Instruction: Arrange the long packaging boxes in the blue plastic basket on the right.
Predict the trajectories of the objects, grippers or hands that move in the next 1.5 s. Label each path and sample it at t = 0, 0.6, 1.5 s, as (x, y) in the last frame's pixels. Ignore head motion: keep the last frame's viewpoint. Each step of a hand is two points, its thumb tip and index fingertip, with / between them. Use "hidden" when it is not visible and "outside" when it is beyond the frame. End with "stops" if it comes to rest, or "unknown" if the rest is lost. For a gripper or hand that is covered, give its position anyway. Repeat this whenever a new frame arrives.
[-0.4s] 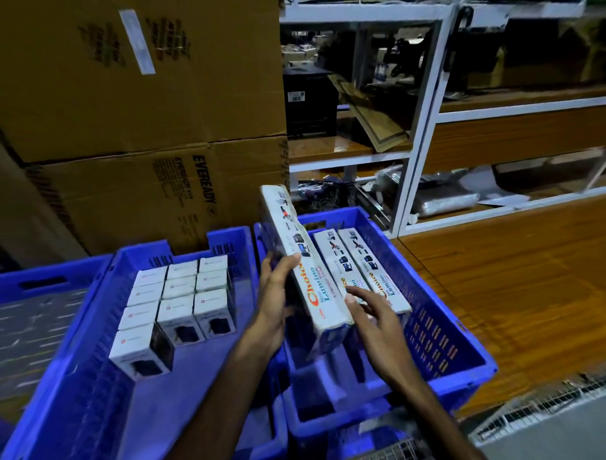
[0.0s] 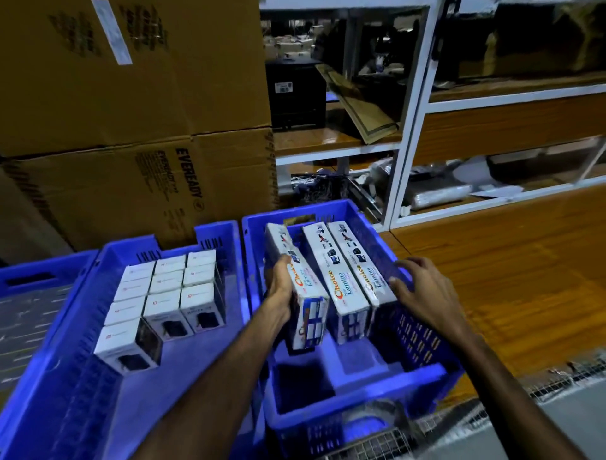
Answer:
long white Choice packaging box: (297, 283) (310, 281) (311, 283)
left hand: (290, 259)/(304, 268) (303, 268)/(310, 272) (306, 271)/(306, 266)

